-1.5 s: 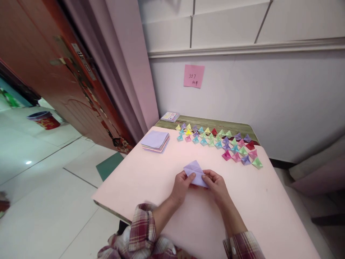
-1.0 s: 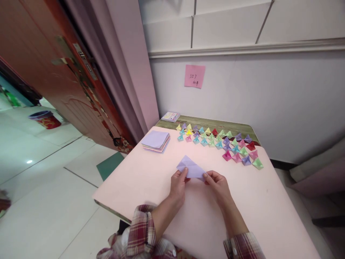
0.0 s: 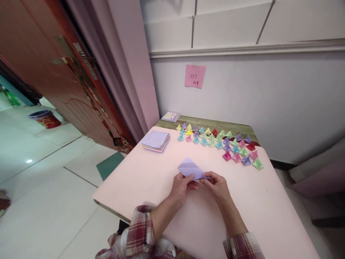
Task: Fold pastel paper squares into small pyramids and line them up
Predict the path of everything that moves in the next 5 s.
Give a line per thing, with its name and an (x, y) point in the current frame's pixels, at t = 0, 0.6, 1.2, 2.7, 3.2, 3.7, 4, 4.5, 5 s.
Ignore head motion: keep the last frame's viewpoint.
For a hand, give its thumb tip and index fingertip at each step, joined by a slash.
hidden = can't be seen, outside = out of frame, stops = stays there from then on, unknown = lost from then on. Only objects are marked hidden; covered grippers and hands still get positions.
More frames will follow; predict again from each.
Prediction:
lavender origami paper: (191, 170) (195, 175) (200, 177) (198, 175) (198, 178) (197, 180) (197, 180) (198, 181) (200, 169)
left hand: (196, 176)/(195, 173) (202, 181)/(201, 181) (198, 175)/(198, 175) (198, 177)/(196, 176) (194, 172)/(195, 178) (199, 175)/(195, 179) (197, 174)/(195, 180) (198, 178)/(197, 180) (203, 171)/(198, 164)
right hand: (201, 181)/(202, 178) (202, 177)/(201, 177) (203, 178)/(201, 180) (202, 175)/(198, 177) (200, 176)/(198, 179) (201, 177)/(198, 179) (200, 176)/(198, 179) (197, 177)/(197, 179) (206, 175)/(202, 171)

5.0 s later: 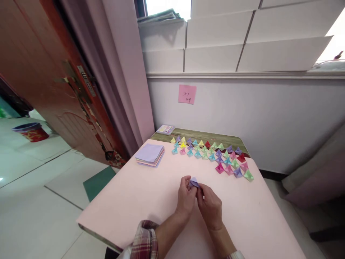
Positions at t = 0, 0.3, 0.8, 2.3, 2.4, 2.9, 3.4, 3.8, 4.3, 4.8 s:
lavender origami paper: (194, 183) (194, 184) (197, 179) (191, 200) (192, 200) (191, 201) (192, 203) (192, 204) (192, 204) (198, 194)
left hand: (197, 185)/(193, 178) (198, 188)/(197, 184) (196, 178)/(197, 175) (185, 202)/(189, 199) (186, 201)/(189, 199) (188, 194)/(185, 196) (187, 196)/(194, 193) (191, 194)/(192, 191) (195, 198)/(193, 192) (195, 187)/(191, 189)
right hand: (200, 189)/(197, 185) (201, 190)/(197, 186) (207, 182)/(201, 172) (200, 207)/(197, 202) (200, 206)/(197, 202) (198, 197)/(200, 200) (199, 200)/(193, 192) (199, 199)/(195, 194) (199, 200)/(201, 192) (198, 199)/(199, 194)

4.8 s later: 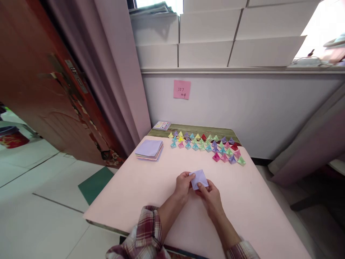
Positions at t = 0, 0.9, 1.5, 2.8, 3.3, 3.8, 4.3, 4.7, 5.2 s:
lavender origami paper: (199, 180) (199, 191) (200, 187) (200, 188) (200, 187) (199, 177) (196, 179) (201, 175) (199, 176)
left hand: (196, 174)/(193, 176) (194, 196)/(197, 191) (193, 188)/(193, 190) (195, 193)/(200, 194) (197, 193)/(200, 195) (195, 177)/(194, 179) (200, 178)/(199, 180) (194, 174)/(193, 175) (198, 176)/(197, 176)
right hand: (200, 183)/(200, 180) (204, 193)/(200, 192) (209, 191)/(209, 195) (201, 187)/(204, 188) (200, 187)/(202, 184) (202, 173)/(203, 177) (199, 176)/(197, 174) (204, 175)/(205, 177) (203, 176)/(203, 178)

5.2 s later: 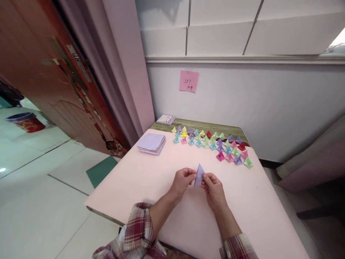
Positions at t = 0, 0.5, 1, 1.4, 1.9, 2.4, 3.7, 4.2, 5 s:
lavender origami paper: (199, 176) (197, 175) (198, 180) (197, 182) (198, 183) (192, 184) (199, 181) (198, 182) (196, 178)
left hand: (198, 176)/(197, 175) (196, 175)/(195, 178) (195, 180)/(196, 183) (196, 182)/(196, 187) (195, 183)/(195, 186) (195, 185)/(191, 175) (200, 185)/(199, 185) (196, 181)/(192, 183) (195, 182)/(196, 177)
right hand: (203, 176)/(203, 178) (205, 175)/(200, 179) (199, 180)/(196, 182) (200, 183)/(199, 188) (202, 181)/(200, 186) (195, 184)/(195, 180) (197, 181)/(197, 183) (195, 184)/(195, 184) (196, 183)/(198, 174)

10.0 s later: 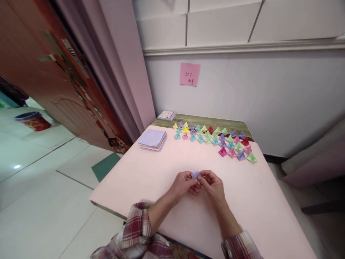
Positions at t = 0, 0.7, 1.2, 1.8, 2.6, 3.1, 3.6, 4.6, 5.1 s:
left hand: (201, 180)/(199, 181) (196, 180)/(200, 183) (196, 180)/(200, 184) (200, 180)/(201, 182) (196, 179)/(196, 178) (194, 177)/(193, 180) (195, 175)/(196, 174) (194, 179)/(199, 178) (187, 177)/(194, 177)
right hand: (199, 177)/(199, 175) (199, 179)/(196, 176) (201, 185)/(195, 178) (199, 179)/(196, 172) (196, 179)/(195, 180) (197, 179)/(198, 184) (200, 176)/(197, 182) (202, 177)/(199, 175) (204, 179)/(199, 177)

